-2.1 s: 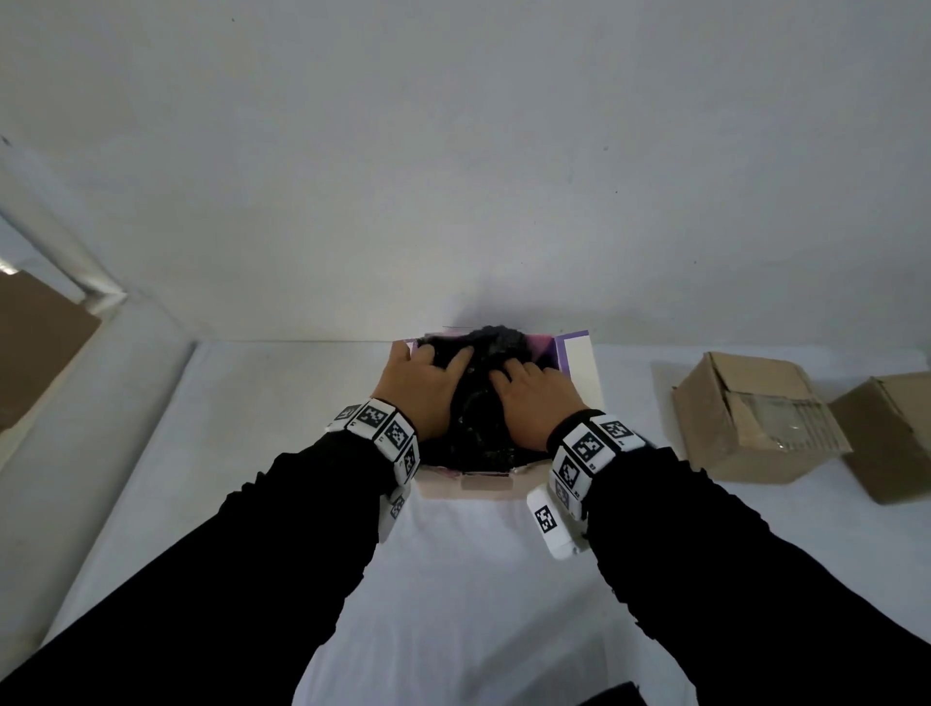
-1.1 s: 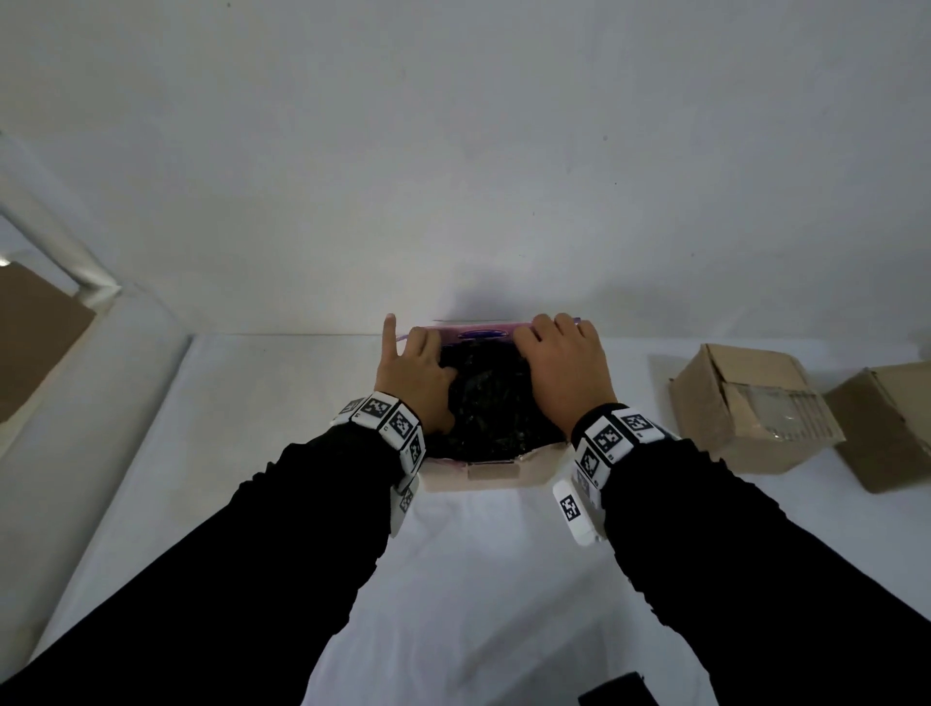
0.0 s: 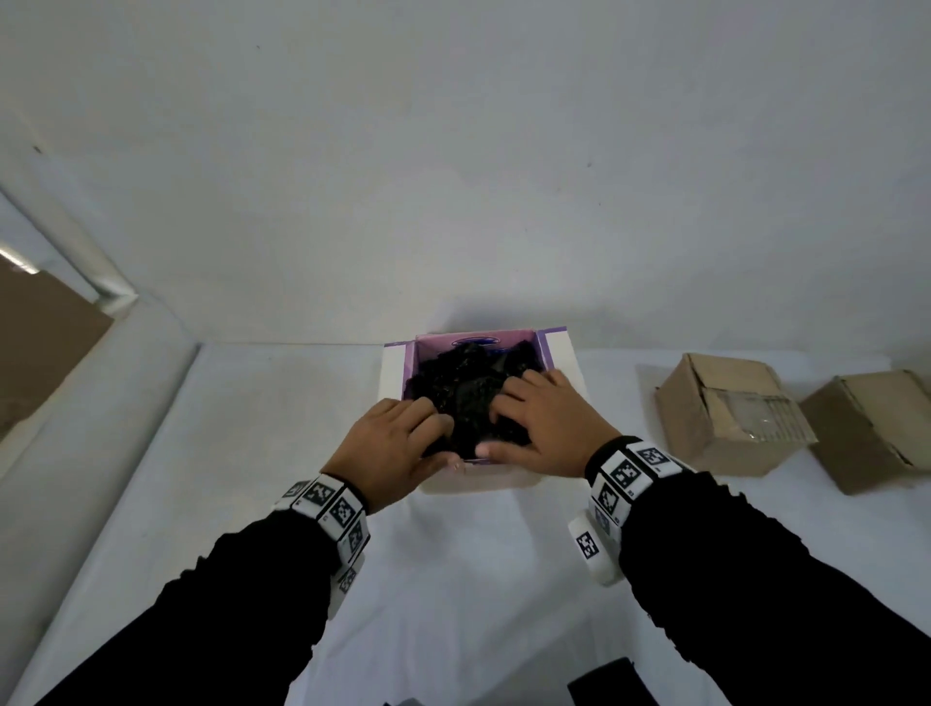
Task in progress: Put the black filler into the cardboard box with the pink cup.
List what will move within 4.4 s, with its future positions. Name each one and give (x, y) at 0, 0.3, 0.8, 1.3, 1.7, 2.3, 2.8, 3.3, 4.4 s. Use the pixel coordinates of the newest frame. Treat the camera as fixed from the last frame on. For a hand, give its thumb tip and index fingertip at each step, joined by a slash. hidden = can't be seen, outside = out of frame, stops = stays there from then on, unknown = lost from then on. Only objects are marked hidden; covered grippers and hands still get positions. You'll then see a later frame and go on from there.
black filler: (471, 393) (480, 402) (480, 406) (449, 407) (478, 384) (452, 404) (467, 403) (468, 405) (486, 483)
cardboard box with purple lining: (477, 410) (481, 415) (481, 415) (481, 411) (480, 407) (476, 412) (474, 419) (474, 421) (476, 445)
left hand: (456, 449)/(445, 432) (440, 469)/(433, 455) (424, 462)/(417, 464) (395, 451)/(404, 426) (412, 441)/(404, 448) (433, 467)/(417, 476) (446, 414)/(448, 388) (461, 422)/(440, 392) (439, 493)/(440, 487)
right hand: (480, 446)/(505, 423) (523, 465)/(521, 445) (521, 471)/(522, 459) (465, 395)/(436, 388) (444, 414)/(427, 407) (468, 425)/(444, 384) (501, 401)/(503, 386) (501, 400)/(503, 380) (545, 475)/(531, 477)

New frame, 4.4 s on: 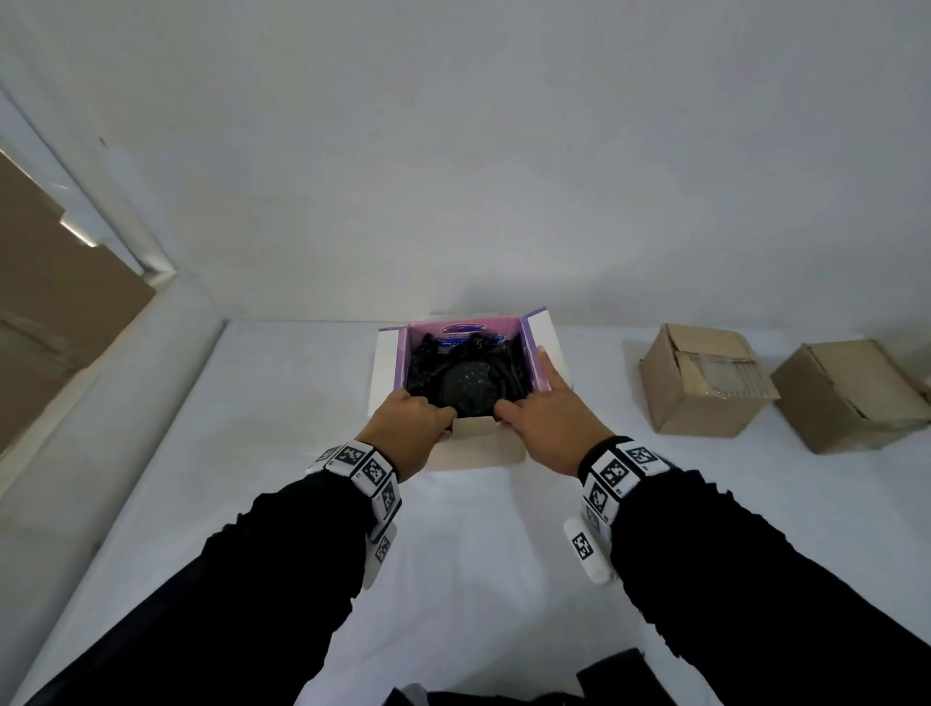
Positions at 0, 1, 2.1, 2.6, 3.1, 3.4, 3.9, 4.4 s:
cardboard box with purple lining: (468, 395) (467, 413) (468, 390) (463, 411) stops
left hand: (435, 436)/(436, 431) (432, 414)/(445, 382) (418, 362)/(379, 307) (410, 366)/(417, 336) (428, 447)/(430, 414) (419, 442)/(422, 420) (402, 443)/(406, 426) (420, 460)/(427, 437)
right hand: (529, 420)/(517, 422) (485, 429)/(499, 414) (481, 451)/(482, 447) (489, 450)/(487, 451) (498, 470)/(490, 466) (533, 434)/(544, 418) (542, 431)/(537, 426) (507, 469)/(514, 447)

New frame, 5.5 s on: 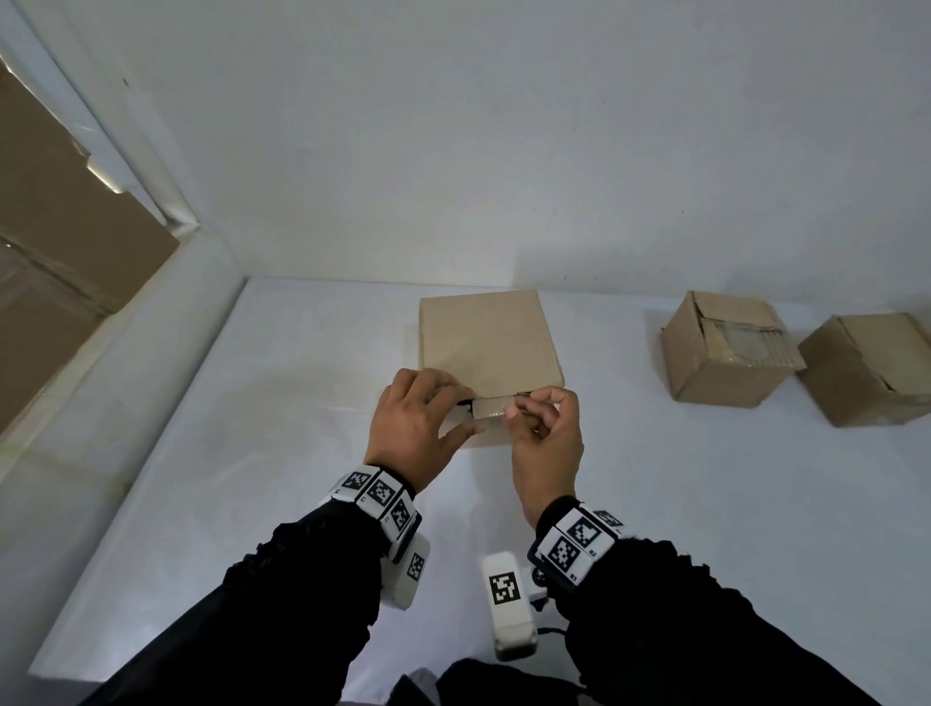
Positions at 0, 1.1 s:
left hand: (483, 420)/(468, 396) (468, 388)/(444, 357)
right hand: (512, 408)/(533, 400) (518, 393)/(534, 378)

